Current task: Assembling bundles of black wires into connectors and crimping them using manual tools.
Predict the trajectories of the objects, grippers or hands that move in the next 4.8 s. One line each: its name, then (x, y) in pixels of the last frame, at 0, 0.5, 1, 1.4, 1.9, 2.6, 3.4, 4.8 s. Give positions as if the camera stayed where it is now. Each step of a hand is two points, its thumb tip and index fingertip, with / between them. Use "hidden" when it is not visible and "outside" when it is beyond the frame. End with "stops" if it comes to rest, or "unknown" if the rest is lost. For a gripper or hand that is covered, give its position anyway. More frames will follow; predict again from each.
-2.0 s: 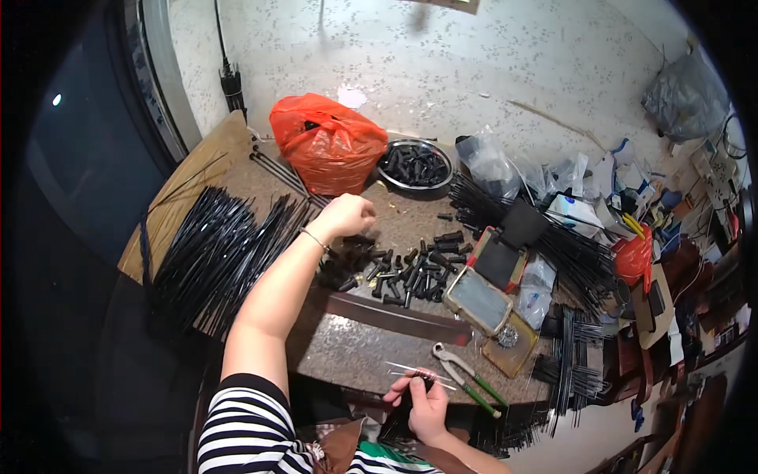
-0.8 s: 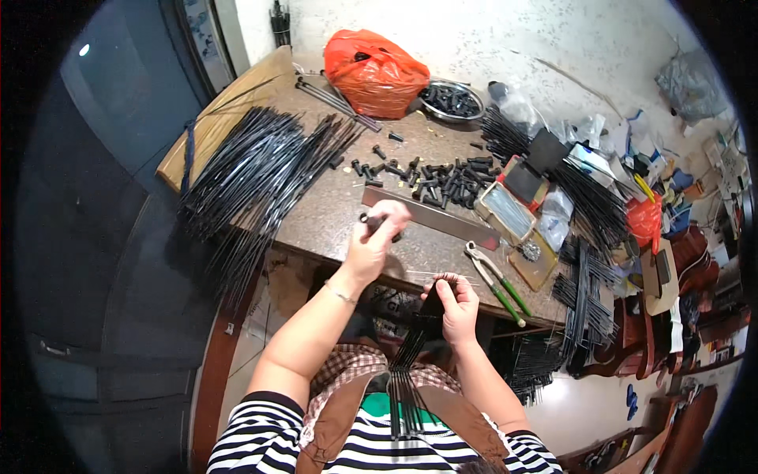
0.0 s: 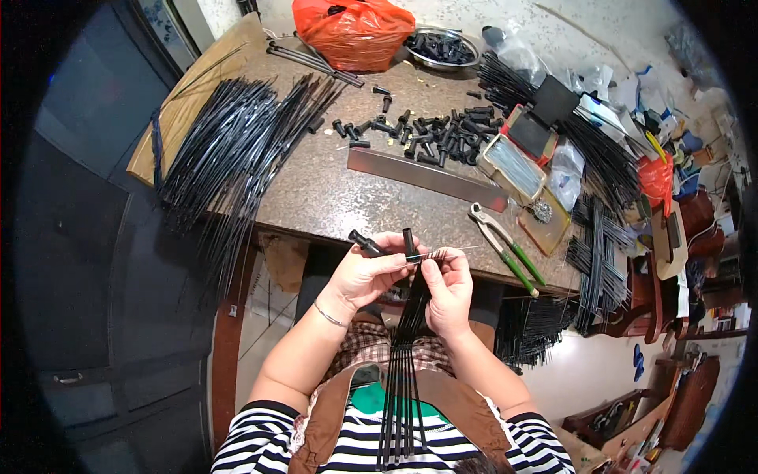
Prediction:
slim black plastic connector: (410, 244) (411, 249) (402, 251) (397, 255) (404, 247) hidden hidden hidden
thick black plastic sleeve: (366, 243) (360, 246) (365, 250) (360, 251) (366, 232) (413, 217) (396, 233) (419, 240)
left hand: (411, 270)/(419, 253) (408, 275)/(415, 257) (411, 280)/(410, 264) (401, 281)/(406, 265) (400, 266)/(409, 245) (419, 252)/(429, 227) (411, 261)/(402, 252) (431, 277)/(431, 266)
right hand: (437, 276)/(446, 264) (429, 276)/(439, 264) (423, 273)/(430, 267) (418, 278)/(398, 266) (416, 278)/(405, 276) (421, 281)/(417, 279) (418, 290)/(407, 281) (434, 292)/(422, 281)

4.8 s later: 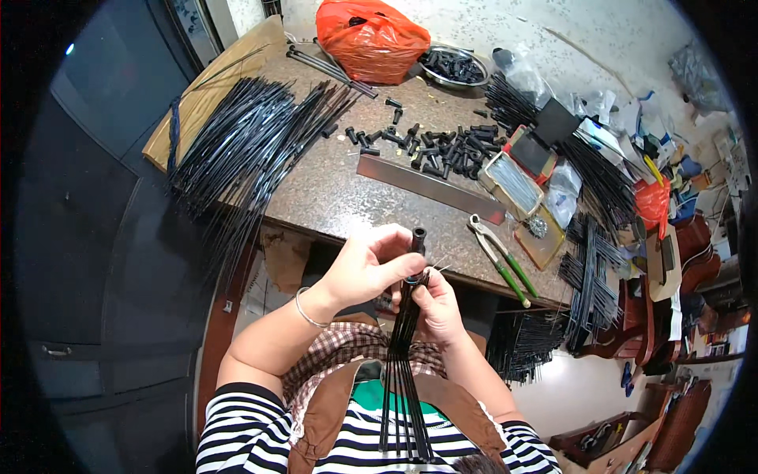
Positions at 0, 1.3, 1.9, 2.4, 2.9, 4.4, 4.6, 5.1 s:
bundle of long black wire ribs: (399, 353) (404, 371) (419, 290) (394, 286) (398, 273) (390, 279) (394, 274) (386, 271)
thick black plastic sleeve: (418, 246) (437, 315) (454, 240) (411, 270) (411, 236) (401, 249) (405, 241) (391, 240)
left hand: (426, 282)/(428, 272) (420, 336)/(424, 321) (422, 295)/(441, 247) (411, 315)/(418, 287) (423, 296)/(425, 275) (418, 287)/(426, 280) (418, 283)/(419, 280) (420, 288)/(418, 274)
right hand: (428, 298)/(418, 288) (433, 343)/(428, 328) (434, 290)/(436, 279) (411, 316)/(422, 302) (415, 289)/(431, 277) (420, 289)/(428, 283) (417, 293)/(426, 286) (403, 297)/(415, 279)

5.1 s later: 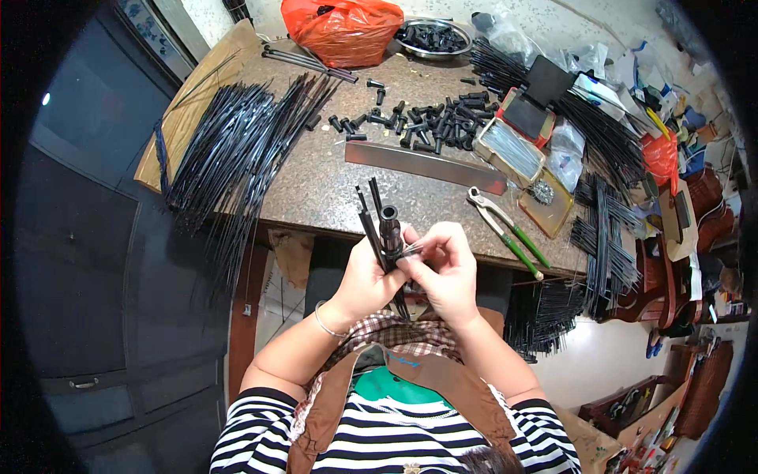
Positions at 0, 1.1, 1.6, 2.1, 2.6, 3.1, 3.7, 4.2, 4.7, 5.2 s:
bundle of long black wire ribs: (388, 261) (361, 200) (358, 216) (392, 211) (387, 197) (387, 192) (386, 193) (364, 229) (336, 207) (340, 227)
thick black plastic sleeve: (390, 228) (371, 168) (379, 189) (416, 180) (430, 158) (426, 159) (426, 159) (372, 200) (343, 182) (339, 194)
green-handled pincers: (505, 229) (484, 213) (452, 278) (463, 293) (458, 279) (459, 279) (449, 273) (449, 278) (483, 241) (455, 273)
left hand: (426, 273)/(422, 259) (442, 276)/(393, 147) (438, 312)/(410, 175) (446, 319)/(456, 195) (456, 319)/(450, 191) (463, 315)/(452, 186) (456, 250)/(443, 195) (455, 257)/(430, 198) (397, 257)/(385, 220) (370, 257)/(391, 237)
right hand: (410, 284)/(419, 264) (501, 297)/(502, 276) (507, 340)/(499, 335) (480, 360)/(469, 345) (478, 366)/(469, 335) (479, 344)/(467, 306) (466, 341)/(444, 308) (455, 326)/(453, 305) (501, 324)/(507, 299) (497, 339)/(498, 324)

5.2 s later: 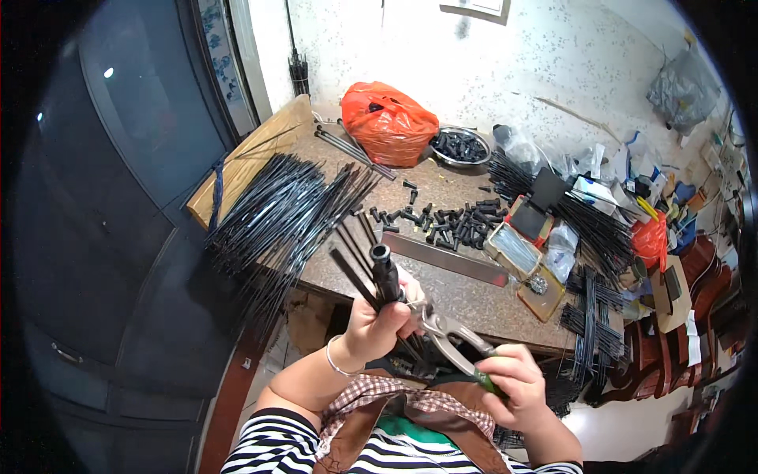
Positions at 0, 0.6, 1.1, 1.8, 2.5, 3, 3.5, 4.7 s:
bundle of long black wire ribs: (380, 293) (379, 275) (369, 272) (407, 289) (406, 289) (407, 295) (395, 301) (375, 315)
thick black plastic sleeve: (384, 268) (398, 255) (385, 258) (433, 275) (429, 273) (433, 279) (411, 283) (385, 311)
green-handled pincers: (459, 346) (461, 335) (456, 336) (465, 348) (456, 349) (460, 364) (448, 365) (522, 263)
left hand: (401, 316)/(416, 306) (403, 304)/(411, 303) (419, 303)/(414, 280) (464, 361)/(447, 275) (458, 357)/(448, 294) (463, 350)/(444, 308) (453, 344)/(432, 310) (439, 353)/(426, 308)
right hand: (492, 402)/(494, 387) (508, 391)/(507, 379) (497, 379)/(494, 362) (477, 401)/(474, 363) (470, 388)/(470, 359) (477, 405)/(454, 366) (466, 407)/(445, 377) (540, 307)/(545, 292)

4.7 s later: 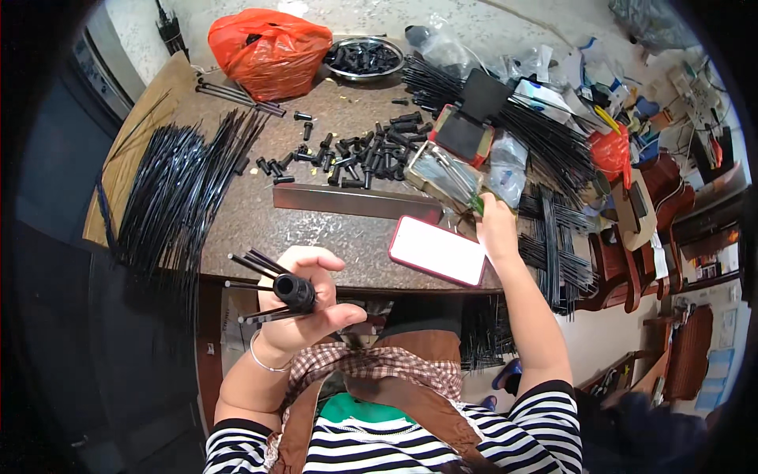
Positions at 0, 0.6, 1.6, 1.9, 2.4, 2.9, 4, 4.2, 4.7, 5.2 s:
bundle of long black wire ribs: (282, 299) (374, 290) (335, 314) (285, 284) (315, 291) (282, 292) (219, 311) (225, 302) (245, 301) (248, 301)
thick black plastic sleeve: (293, 290) (395, 271) (337, 307) (290, 265) (336, 282) (293, 282) (223, 313) (233, 303) (259, 302) (261, 304)
green-handled pincers: (459, 180) (490, 220) (442, 201) (374, 321) (405, 316) (385, 308) (317, 326) (322, 317) (330, 318) (334, 321)
smartphone in a red case: (438, 251) (438, 251) (438, 251) (438, 251) (438, 251) (438, 251) (433, 233) (462, 142) (485, 105) (481, 109)
left hand: (369, 326)/(341, 273) (438, 337)/(410, 253) (402, 352)/(392, 265) (366, 340)/(344, 252) (375, 304)/(354, 292) (374, 317)/(339, 285) (300, 320)/(268, 309) (303, 312)/(274, 303) (315, 319)/(290, 308) (319, 330)/(295, 313)
right hand: (487, 227)/(491, 210) (418, 292)/(436, 278) (396, 305)/(401, 270) (415, 370)/(396, 353) (447, 357)/(420, 331) (417, 348)/(396, 308) (455, 274)/(473, 217) (449, 199)/(492, 167) (456, 133)/(507, 145) (461, 160)/(488, 146)

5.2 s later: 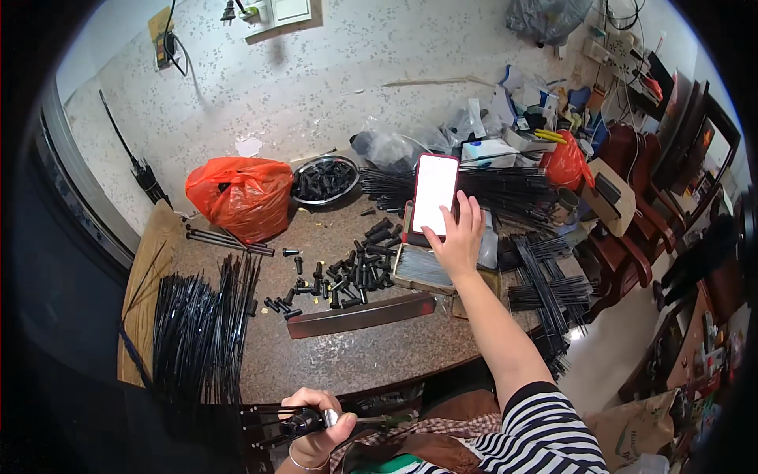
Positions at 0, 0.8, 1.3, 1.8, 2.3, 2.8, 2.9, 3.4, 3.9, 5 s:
bundle of long black wire ribs: (290, 422) (290, 418) (291, 417) (294, 417) (269, 394) (237, 434) (262, 430) (484, 347) (409, 391) (375, 386)
thick black plastic sleeve: (302, 422) (304, 418) (303, 416) (305, 417) (231, 373) (118, 414) (106, 420) (601, 280) hidden hidden
green-handled pincers: (371, 419) (371, 417) (372, 417) (376, 415) (371, 378) (416, 319) (417, 319) (424, 344) stops
left hand: (361, 430)/(335, 422) (361, 429)/(334, 421) (360, 425)/(333, 419) (363, 424)/(336, 418) (327, 393)/(307, 374) (176, 431)/(198, 433) (135, 430)/(160, 436) (371, 386)/(395, 388) (423, 378)/(424, 350) (369, 393)/(368, 364)
right hand: (435, 241)/(454, 219) (415, 249)/(473, 224) (416, 252)/(476, 224) (465, 201)/(478, 201) (405, 405)/(390, 381) (444, 340)/(452, 316) (445, 339)/(451, 315) (633, 279)/(596, 266) (445, 370)/(437, 356) (423, 215)/(469, 201)

